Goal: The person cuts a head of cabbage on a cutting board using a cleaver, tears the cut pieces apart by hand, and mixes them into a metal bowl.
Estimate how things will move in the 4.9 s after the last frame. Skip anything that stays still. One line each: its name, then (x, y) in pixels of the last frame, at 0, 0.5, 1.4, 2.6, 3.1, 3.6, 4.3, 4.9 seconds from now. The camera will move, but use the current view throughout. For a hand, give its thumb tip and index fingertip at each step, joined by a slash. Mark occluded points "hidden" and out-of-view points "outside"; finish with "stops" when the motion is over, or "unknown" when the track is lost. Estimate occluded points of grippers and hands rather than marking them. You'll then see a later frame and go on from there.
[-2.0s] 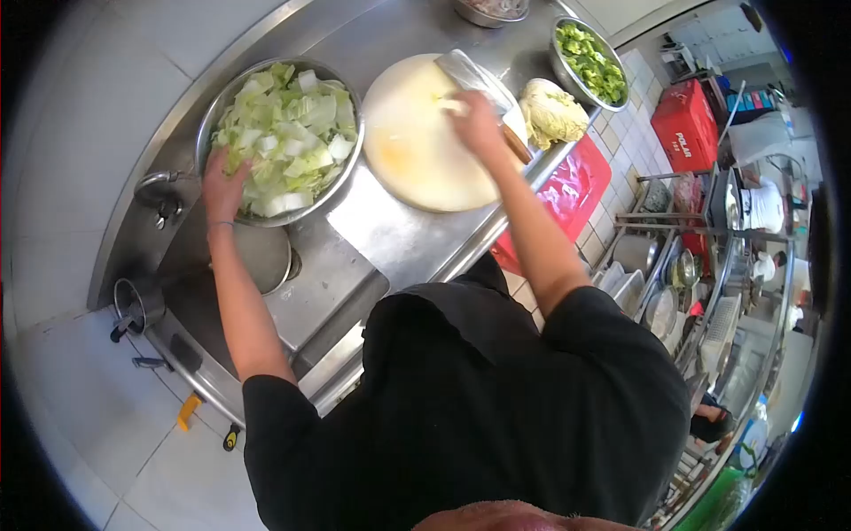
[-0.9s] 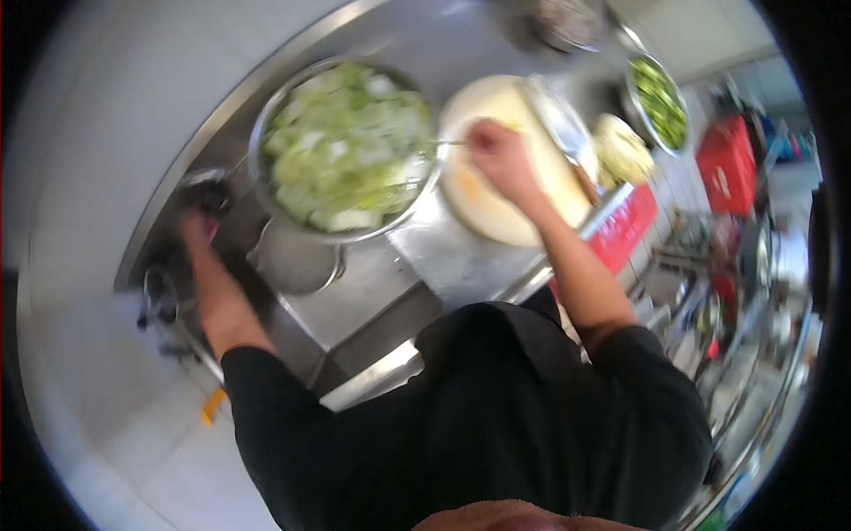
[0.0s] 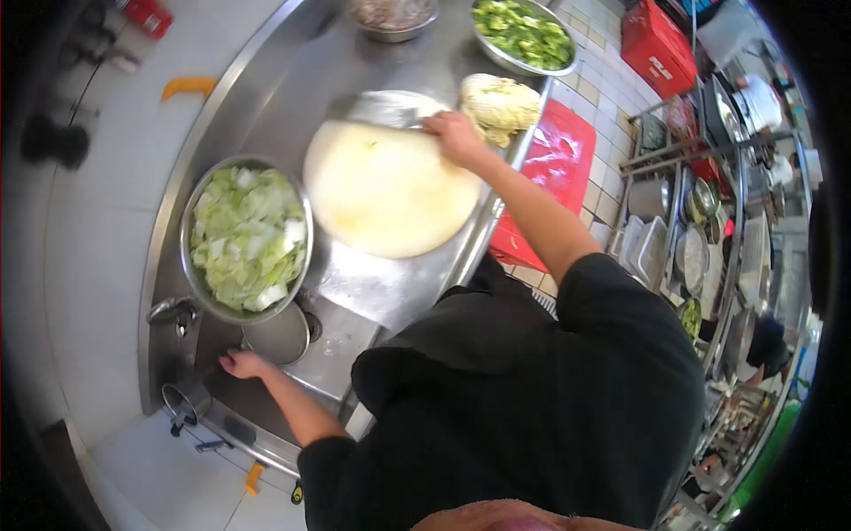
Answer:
head of napa cabbage: (500, 105) (500, 105) (515, 95) (377, 507) (394, 512) (402, 515) (380, 510) (398, 512)
cleaver with wooden handle: (395, 110) (363, 127) stops
torn cabbage leaf: hidden hidden hidden hidden hidden hidden (368, 498) (358, 465)
left hand: (227, 349)/(220, 356) (469, 143)/(461, 127) (513, 133)/(454, 105) (410, 521)/(374, 501) (427, 520)/(395, 505) (433, 523)/(394, 511) (414, 521)/(391, 502) (427, 521)/(393, 501)
right hand: (437, 134)/(424, 127) (509, 125)/(499, 130) (562, 84)/(512, 77) (370, 465)/(354, 468) (396, 504)/(386, 497) (376, 459)/(368, 458) (390, 510)/(380, 496) (369, 478)/(357, 471)

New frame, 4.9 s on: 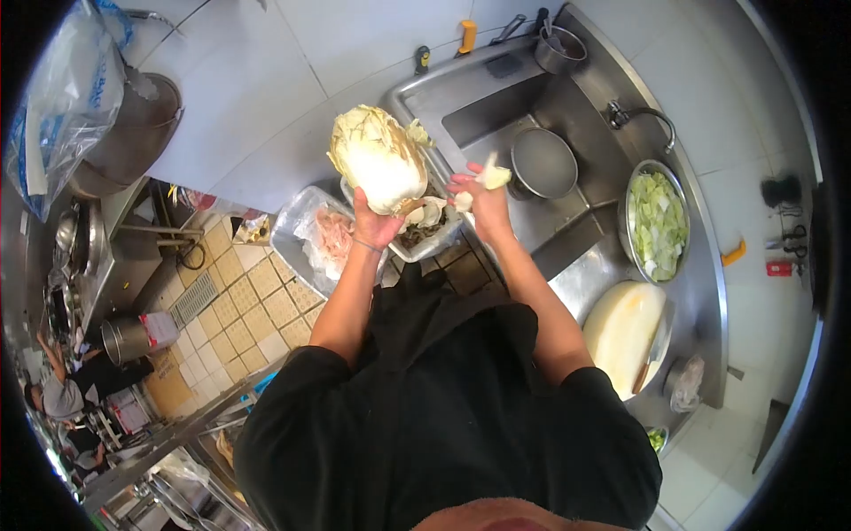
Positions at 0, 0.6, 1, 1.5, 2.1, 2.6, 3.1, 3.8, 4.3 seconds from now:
head of napa cabbage: (379, 161) (393, 162) (368, 163) (396, 172) (381, 143) (412, 160) (410, 175) (393, 173) (345, 180)
broad cabbage leaf: hidden hidden hidden hidden hidden hidden hidden (418, 165) (437, 184)
left hand: (354, 190)/(392, 165) (390, 177)/(386, 155) (331, 183)/(363, 158) (370, 193)/(392, 170) (348, 158)/(366, 137) (373, 172)/(415, 153) (389, 180)/(409, 167) (384, 187)/(388, 173) (311, 205)/(343, 173)
right hand: (467, 176)/(467, 164) (432, 183)/(437, 168) (438, 181)/(436, 173) (432, 169)/(431, 153) (412, 163)/(425, 132) (432, 182)/(450, 149) (433, 181)/(436, 162) (416, 191)/(435, 164) (437, 203)/(453, 183)

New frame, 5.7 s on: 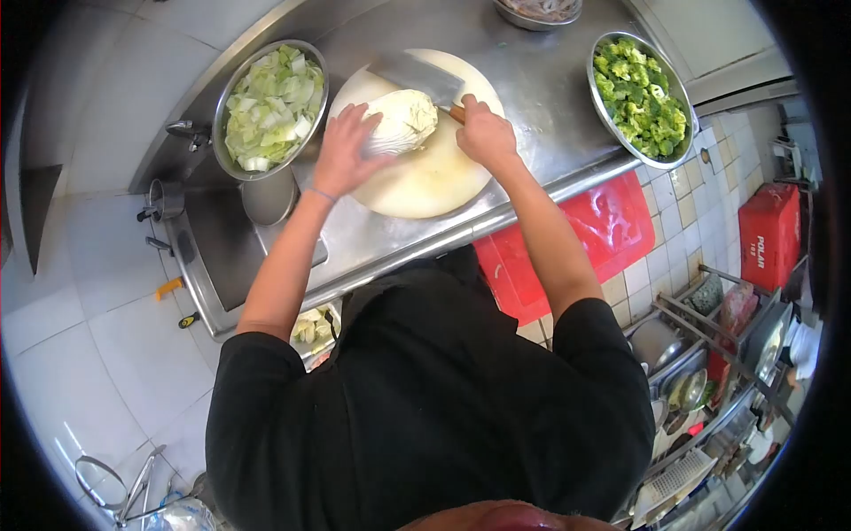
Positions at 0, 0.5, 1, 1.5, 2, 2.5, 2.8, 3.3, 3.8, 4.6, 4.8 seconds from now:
head of napa cabbage: (394, 123) (371, 106) (343, 121) (345, 119) (356, 118) (374, 134) (374, 134) (374, 134) (406, 117) (414, 103) (408, 107)
cleaver with wooden handle: (419, 77) (435, 97) (423, 114) (396, 127) (428, 105) (469, 135) (471, 132) (468, 129) (473, 130) (454, 96) (444, 87)
leafy cabbage trimmings: hidden hidden hidden hidden hidden (421, 97) (327, 97) (269, 353) hidden hidden hidden
left hand: (388, 159)/(379, 113) (388, 119)/(380, 88) (379, 124)/(375, 104) (374, 120)/(372, 97) (386, 127)/(380, 98) (421, 84)/(420, 75) (311, 98)/(314, 85) (268, 353)/(263, 351) (407, 154)/(403, 82) (420, 129)/(420, 80) (420, 129)/(422, 80)
right hand: (471, 127)/(467, 109) (446, 179)/(455, 154) (446, 177)/(442, 166) (429, 185)/(432, 176) (467, 169)/(456, 180) (486, 185)/(473, 194) (486, 180)/(473, 188) (483, 179)/(475, 186) (470, 197)/(475, 180) (468, 155)/(465, 155) (451, 134)/(451, 140)

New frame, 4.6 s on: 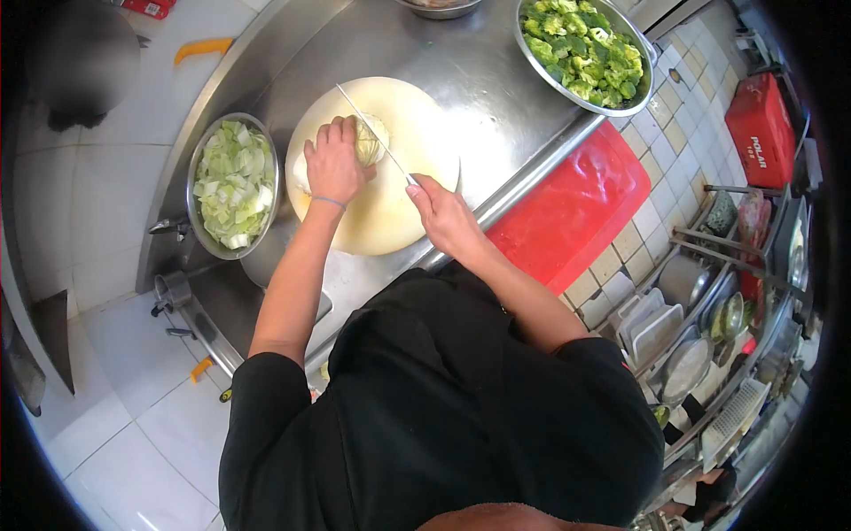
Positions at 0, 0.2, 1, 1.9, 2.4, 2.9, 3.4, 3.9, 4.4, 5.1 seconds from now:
head of napa cabbage: (348, 149) (345, 153) (337, 189) (337, 189) (341, 160) (332, 147) (336, 144) (329, 146) stops
cleaver with wooden handle: (375, 134) (368, 124) (466, 139) (432, 128) (425, 136) (359, 138) (359, 142) (360, 141) (334, 147) (359, 164)
left hand: (368, 166)/(350, 119) (368, 166)/(352, 119) (431, 155)/(421, 138) (304, 375)/(287, 388) (351, 196)/(311, 148) (348, 172)/(315, 123) (346, 165)/(320, 121) (346, 168)/(312, 122) (336, 177)/(307, 141) (334, 171)/(313, 143)
right hand: (414, 184)/(415, 180) (395, 165)/(400, 168) (503, 185)/(499, 211) (465, 159)/(472, 184) (453, 185)/(453, 192) (404, 188)/(404, 187) (400, 189)/(403, 185) (392, 174)/(396, 175) (378, 196)/(384, 194) (389, 197)/(397, 201)

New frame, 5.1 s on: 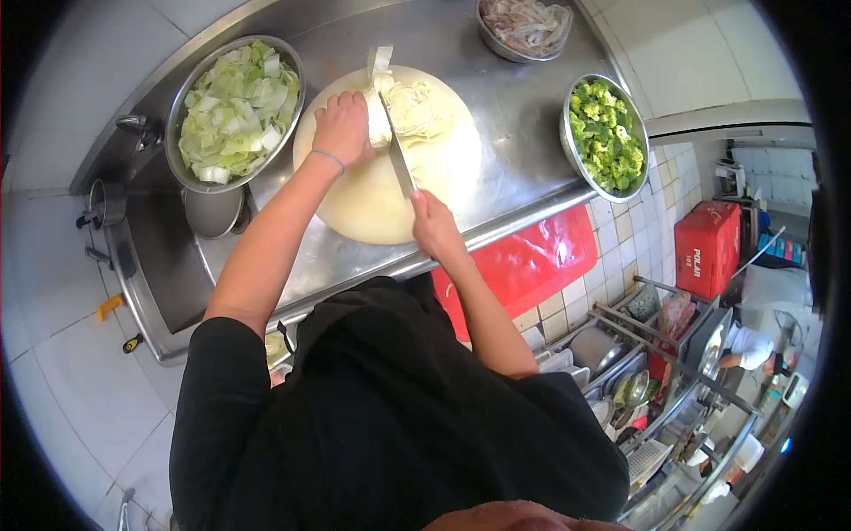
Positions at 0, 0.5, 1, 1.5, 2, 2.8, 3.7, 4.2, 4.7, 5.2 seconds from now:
head of napa cabbage: (363, 122) (359, 124) (354, 126) (351, 125) (346, 129) (340, 123) (339, 119) (339, 124) (329, 132) (339, 188)
cleaver with wooden handle: (396, 149) (403, 144) (385, 137) (388, 168) (379, 141) (357, 121) (346, 110) (346, 116) (363, 170) (455, 180)
left hand: (364, 144)/(357, 107) (351, 157)/(336, 112) (351, 153)/(338, 114) (354, 143)/(343, 101) (338, 140)/(339, 118) (335, 130)/(336, 108) (336, 128)/(331, 103) (338, 133)/(333, 104) (344, 151)/(321, 110) (327, 182)/(319, 156)
right hand: (417, 192)/(413, 199) (435, 214)/(423, 216) (409, 200)/(407, 198) (410, 207)/(410, 222) (409, 210)/(404, 222) (379, 176)/(381, 180) (364, 158)/(369, 169) (363, 161)/(364, 183) (404, 236)/(406, 249) (465, 244)/(461, 260)

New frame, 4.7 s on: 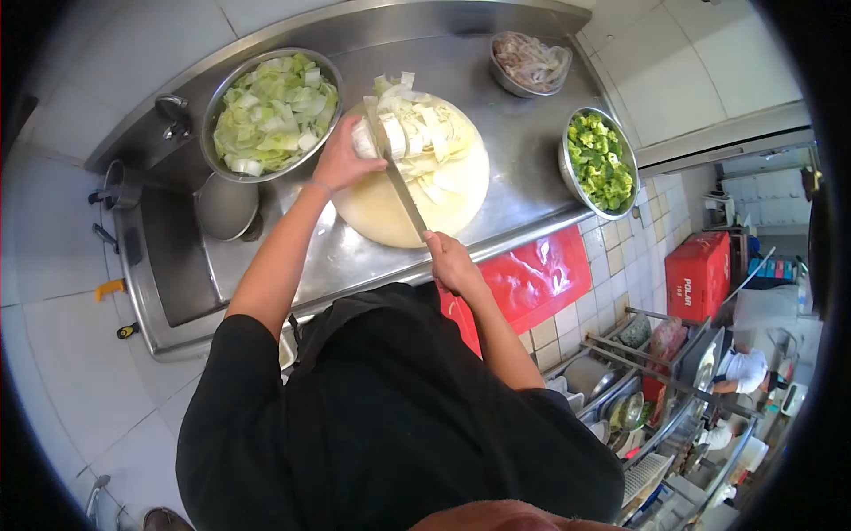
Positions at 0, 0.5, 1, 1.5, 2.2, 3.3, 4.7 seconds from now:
head of napa cabbage: (366, 138) (368, 190) stops
cleaver with wooden handle: (395, 173) (474, 186) (485, 190) (512, 191) (506, 183) (503, 173) (458, 161)
handful of white cabbage slices: (396, 134) (396, 134) (407, 137) (388, 129) (316, 89) (297, 104) hidden
bunch of yellow cabbage slices: (443, 135) (443, 135) (443, 135) (443, 135) (443, 135) (443, 135) (274, 105)
left hand: (378, 156)/(362, 118) (359, 182)/(354, 158) (393, 144)/(421, 124) (388, 136)/(388, 113) (308, 89)/(309, 73) (317, 99)/(302, 69) (263, 99)/(255, 76)
right hand: (429, 231)/(427, 248) (481, 241)/(476, 257) (481, 237)/(481, 248) (497, 234)/(503, 240) (499, 232)/(519, 213) (498, 199)/(520, 191) (264, 98)/(269, 75)

